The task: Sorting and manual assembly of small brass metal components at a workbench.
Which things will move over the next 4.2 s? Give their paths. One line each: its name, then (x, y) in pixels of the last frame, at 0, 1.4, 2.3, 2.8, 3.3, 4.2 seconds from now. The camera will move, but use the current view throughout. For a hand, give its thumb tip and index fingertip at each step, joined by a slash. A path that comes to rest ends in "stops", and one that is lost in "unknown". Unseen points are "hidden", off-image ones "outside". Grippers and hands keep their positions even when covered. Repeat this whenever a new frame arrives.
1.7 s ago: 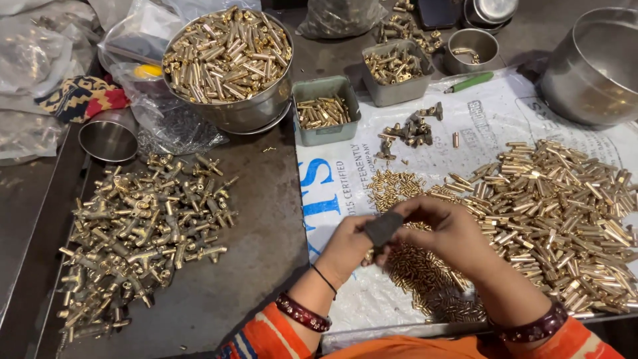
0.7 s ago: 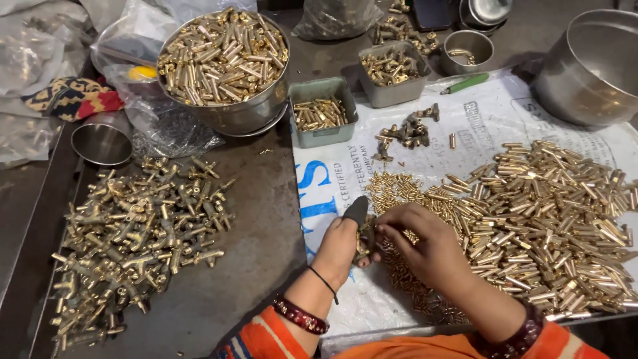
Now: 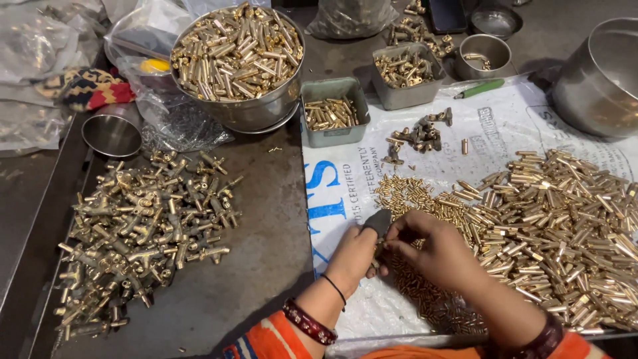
handful of brass valve fittings: (379, 255) (369, 224) (399, 253) (401, 253) (378, 228) (388, 247)
left hand: (381, 219)/(391, 241) (378, 234)/(387, 211) (410, 257)/(412, 240) (409, 265)/(408, 250) (389, 239)/(396, 224) (396, 258)/(401, 244)
right hand: (395, 246)/(396, 235) (473, 257)/(465, 239) (438, 247)/(430, 232) (421, 253)/(423, 242) (471, 189)/(476, 185) (407, 239)/(407, 222)

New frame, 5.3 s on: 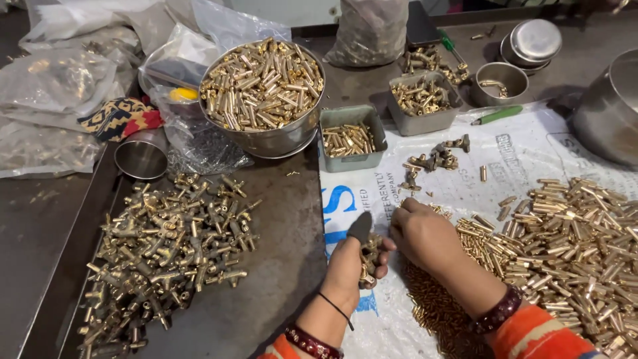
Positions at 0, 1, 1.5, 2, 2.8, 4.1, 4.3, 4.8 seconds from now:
handful of brass valve fittings: (369, 261) (378, 276) (212, 207) hidden hidden hidden hidden hidden
handful of brass valve fittings: hidden hidden hidden hidden hidden (385, 263) (389, 257) (409, 252)
left hand: (366, 219)/(388, 247) (388, 240)/(395, 263) (229, 202)/(216, 206) (425, 259)/(426, 234) (392, 256)/(402, 242) (371, 274)/(385, 252) (379, 270)/(390, 255) (420, 263)/(422, 246)
right hand: (396, 229)/(398, 224) (398, 271)/(397, 261) (421, 270)/(423, 262) (437, 247)/(437, 226) (464, 178)/(453, 172) (451, 265)/(450, 253) (443, 267)/(437, 256) (478, 218)/(473, 208)

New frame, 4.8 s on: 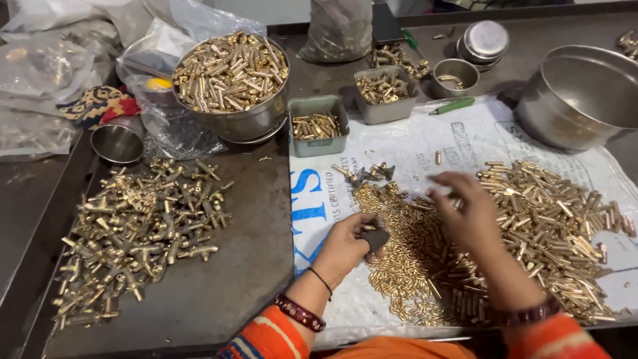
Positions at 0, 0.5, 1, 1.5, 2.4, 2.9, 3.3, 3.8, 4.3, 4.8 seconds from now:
handful of brass valve fittings: (371, 227) (369, 234) (376, 238) (378, 237) (366, 237) (357, 244) (356, 244) (360, 245) (365, 240) (363, 235)
left hand: (381, 236)/(383, 222) (375, 246)/(382, 238) (378, 255)/(387, 239) (381, 252)/(387, 252) (369, 225)/(375, 239) (355, 209)/(363, 232) (353, 208)/(364, 233) (358, 212)/(372, 233) (371, 239)/(378, 231) (371, 241)/(375, 222)
right hand: (430, 194)/(426, 185) (428, 192)/(434, 187) (390, 227)/(388, 221) (389, 226)/(384, 219) (374, 196)/(369, 185) (366, 237)/(365, 225) (369, 234)/(368, 226) (384, 216)/(384, 208) (388, 190)/(384, 181) (387, 208)/(381, 194)

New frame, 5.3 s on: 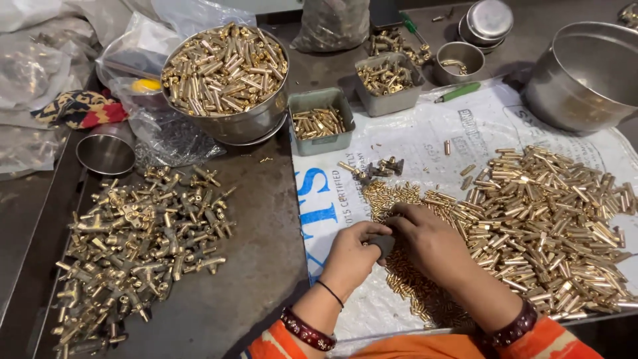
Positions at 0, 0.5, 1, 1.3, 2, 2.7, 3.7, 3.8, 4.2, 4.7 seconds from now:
handful of brass valve fittings: (379, 240) (380, 249) (374, 232) (384, 236) (384, 233) (375, 238) (375, 231) (377, 232) (381, 235) (391, 244)
left hand: (379, 248)/(389, 234) (381, 234)/(393, 223) (382, 239)/(383, 215) (385, 247)/(387, 219) (387, 245)/(389, 221) (393, 242)/(384, 228) (385, 238)/(394, 233) (385, 244)/(395, 235) (389, 247)/(396, 232) (393, 262)/(397, 244)
right hand: (403, 241)/(393, 218) (455, 198)/(454, 184) (454, 201)/(457, 193) (402, 225)/(398, 214) (404, 227)/(405, 221) (428, 206)/(432, 195) (420, 220)/(418, 210) (419, 221)/(417, 211) (417, 234)/(406, 217) (409, 231)/(399, 218)

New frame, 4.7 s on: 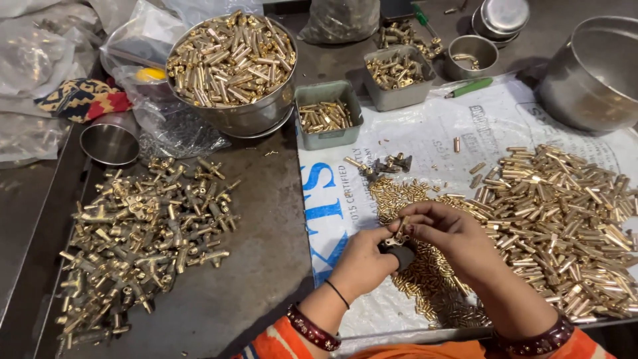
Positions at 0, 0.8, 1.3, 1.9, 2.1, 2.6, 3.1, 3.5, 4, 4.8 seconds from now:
handful of brass valve fittings: (396, 240) (386, 263) (390, 250) (373, 248) (373, 252) (372, 252) (372, 254) (368, 242) (366, 248) (374, 229)
left hand: (397, 258)/(402, 240) (399, 234)/(410, 247) (403, 246)/(399, 250) (375, 213)/(389, 238) (370, 208)/(386, 232) (371, 211)/(384, 233) (372, 216)/(389, 239) (354, 200)/(387, 235) (369, 206)/(381, 236) (394, 234)/(391, 225)
right hand: (414, 227)/(405, 214) (410, 248)/(397, 216) (428, 180)/(421, 169) (420, 195)/(416, 190) (393, 236)/(390, 226) (390, 239)/(388, 229) (393, 240)/(391, 235) (418, 200)/(412, 196) (419, 162)/(417, 145) (464, 182)/(465, 173)

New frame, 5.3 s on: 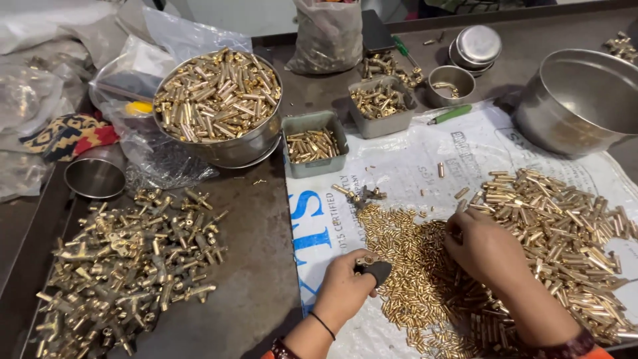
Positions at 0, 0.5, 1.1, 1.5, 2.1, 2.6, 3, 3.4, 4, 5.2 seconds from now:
handful of brass valve fittings: (364, 265) (371, 271) (359, 254) (368, 264) (369, 282) (356, 274) (351, 270) (352, 275) (353, 282) hidden
left hand: (377, 273)/(380, 257) (386, 282)/(381, 267) (367, 262)/(375, 249) (382, 272)/(376, 263) (382, 263)/(385, 277) (361, 239)/(374, 266) (349, 236)/(363, 256) (350, 238)/(362, 254) (356, 243)/(366, 259) (325, 213)/(332, 203)
right hand: (448, 238)/(453, 225) (390, 268)/(388, 262) (466, 196)/(461, 185) (394, 249)/(384, 235) (392, 266)/(383, 254) (426, 194)/(423, 187) (378, 252)/(374, 242) (370, 261)/(368, 250) (370, 265)/(371, 256) (462, 291)/(457, 279)

